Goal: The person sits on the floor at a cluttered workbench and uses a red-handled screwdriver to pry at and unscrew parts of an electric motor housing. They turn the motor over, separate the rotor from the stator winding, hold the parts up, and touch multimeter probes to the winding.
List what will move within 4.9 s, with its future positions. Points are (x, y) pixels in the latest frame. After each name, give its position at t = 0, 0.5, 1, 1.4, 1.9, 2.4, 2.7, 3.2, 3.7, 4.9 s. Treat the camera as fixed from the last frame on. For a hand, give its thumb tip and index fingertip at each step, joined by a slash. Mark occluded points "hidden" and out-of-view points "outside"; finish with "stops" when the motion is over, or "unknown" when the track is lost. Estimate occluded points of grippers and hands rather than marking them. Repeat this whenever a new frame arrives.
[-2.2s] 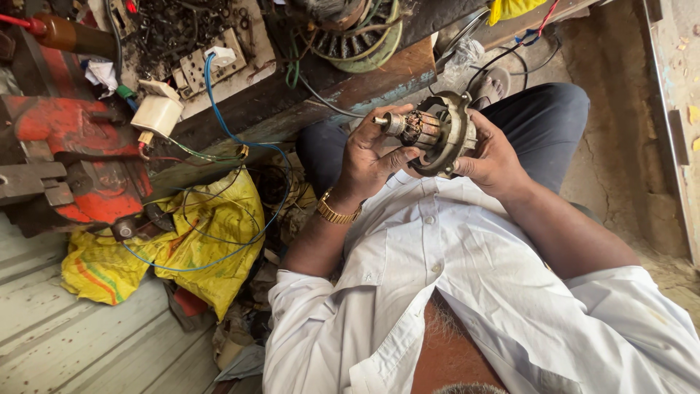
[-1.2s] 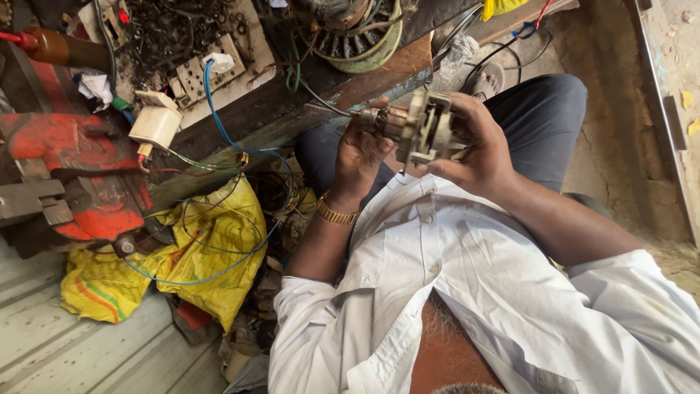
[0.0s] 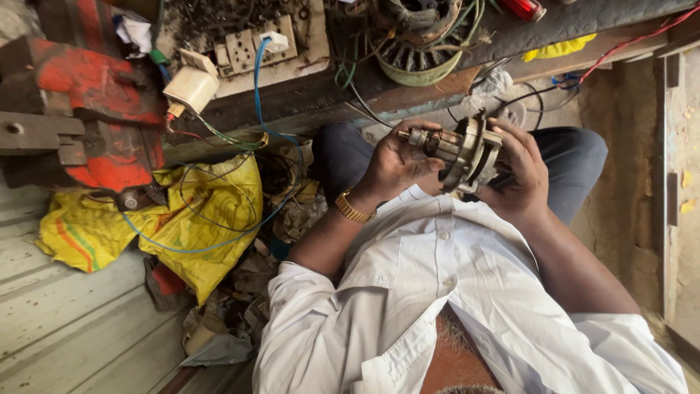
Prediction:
motor rotor with metal end housing: (459, 152) (461, 156) (462, 156) (483, 161) (481, 162) (475, 161) (476, 160) (473, 159) (613, 42) outside
motor stator with windings and wires: (416, 15) (416, 15) (416, 15) (416, 15) (416, 15) (416, 15) (416, 15) (416, 15) (416, 15) outside
left hand: (440, 167)/(439, 127) (438, 175)/(437, 134) (443, 174)/(438, 125) (450, 173)/(455, 119) (463, 178)/(455, 108) (460, 178)/(455, 119) (458, 175)/(458, 129) (454, 174)/(455, 135) (438, 82)/outside (466, 48)/outside
right hand: (461, 184)/(493, 130) (468, 196)/(482, 134) (484, 187)/(465, 147) (513, 180)/(473, 148) (509, 178)/(468, 157) (506, 180)/(465, 157) (506, 177)/(465, 159) (504, 180)/(468, 151) (589, 98)/(671, 33) (521, 27)/outside

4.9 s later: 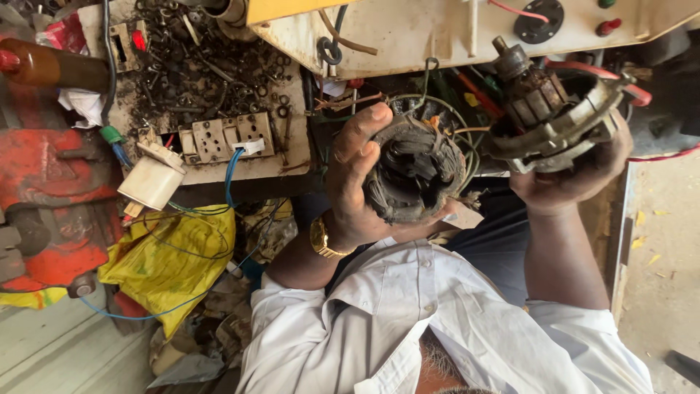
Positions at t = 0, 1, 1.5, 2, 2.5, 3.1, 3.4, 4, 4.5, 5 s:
motor rotor with metal end housing: (549, 113) outside outside outside outside stops
left hand: (453, 207)/(375, 146) (448, 181)/(375, 128) (450, 177)/(377, 122) (457, 177)/(377, 115) (458, 187)/(360, 125) (453, 197)/(361, 141) (455, 196)/(373, 139) (454, 200)/(374, 146) stops
right hand: (510, 155)/(606, 112) (644, 216)/outside outside outside (691, 100)/outside (553, 105)/(595, 84) (551, 97)/(583, 86) (549, 97)/(577, 91) (553, 101)/(577, 99) (555, 106)/(576, 101)

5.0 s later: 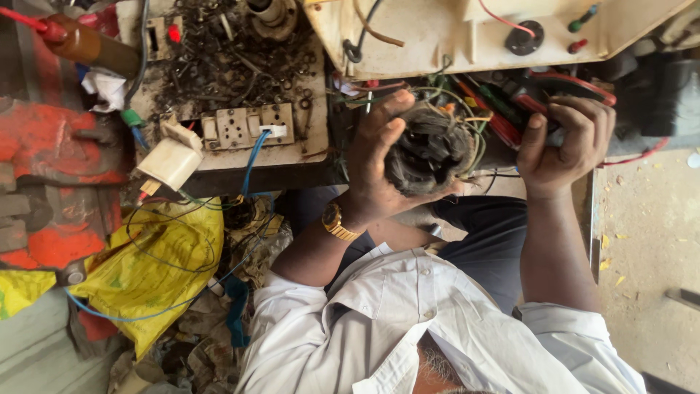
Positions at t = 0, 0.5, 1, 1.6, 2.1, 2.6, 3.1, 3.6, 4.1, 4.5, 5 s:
motor stator with windings and wires: (430, 150) (419, 150) (429, 145) (449, 134) (442, 149) (437, 147) (437, 147) (436, 147) (437, 147) (438, 145) (440, 140)
red-handled screwdriver: (498, 125) (498, 125) (498, 125) (520, 139) (520, 135) (689, 220) (535, 222) (517, 217) (513, 223) (480, 192) (521, 175)
left hand: (459, 188)/(401, 120) (450, 184)/(397, 120) (461, 179)/(403, 118) (462, 173)/(419, 115) (470, 181)/(417, 121) (465, 181)/(402, 119) (464, 176)/(407, 118) (466, 182)/(407, 119) (465, 181)/(407, 119) (467, 181)/(410, 117) (466, 175)/(415, 108)
right hand: (538, 113)/(554, 110) (574, 124)/(601, 105) (496, 133)/(514, 121) (510, 132)/(520, 125) (525, 142)/(531, 133) (673, 308)/(686, 245) (632, 271)/(560, 193) (590, 259)/(535, 186) (578, 272)/(535, 195) (486, 234)/(510, 197) (560, 197)/(585, 153)

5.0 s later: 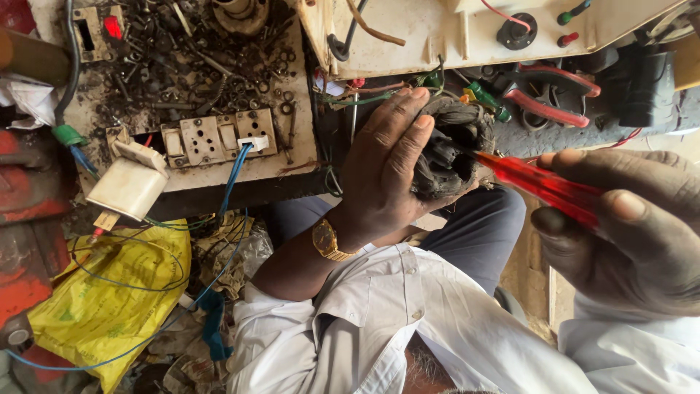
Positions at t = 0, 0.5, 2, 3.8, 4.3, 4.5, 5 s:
motor stator with windings and wires: (451, 148) (441, 152) (397, 171) hidden hidden hidden (218, 81)
red-handled screwdriver: (541, 184) (589, 244) hidden hidden hidden hidden hidden
dark motor end bracket: hidden hidden (444, 234) (516, 259) (509, 226) (510, 223) (487, 203)
left hand: (474, 181)/(428, 117) (459, 186)/(414, 117) (373, 196)/(353, 107) unknown
right hand: (575, 202)/(607, 160) (563, 278)/(672, 271) (457, 260)/(473, 205) (530, 291)/(550, 244) (519, 267)/(553, 215) (518, 263)/(552, 211) (503, 242)/(529, 189)

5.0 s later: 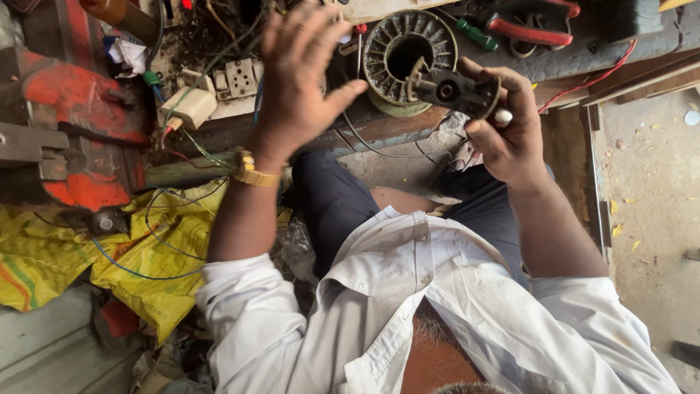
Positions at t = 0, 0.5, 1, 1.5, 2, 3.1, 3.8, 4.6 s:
red-handled screwdriver: hidden hidden hidden hidden hidden hidden outside (486, 16)
dark motor end bracket: (452, 91) (421, 50) (428, 52) (436, 50) (425, 57) (413, 80) (421, 73) (417, 78)
pale green ribbed spool: (408, 57) (415, 65) (423, 40) (433, 35) (427, 43) (421, 58) (428, 48) (426, 61)
left hand: (366, 83)/(341, 19) (403, 63)/(386, 16) (431, 72)/(386, 2) (470, 94)/outside (455, 92)/outside (435, 119)/(397, 23) (451, 117)/(425, 13) (451, 116)/(441, 23)
right hand: (468, 123)/(488, 76) (437, 83)/(461, 30) (442, 90)/(469, 37) (455, 90)/(479, 35) (460, 109)/(485, 62) (542, 88)/(543, 63) outside outside/(497, 20)

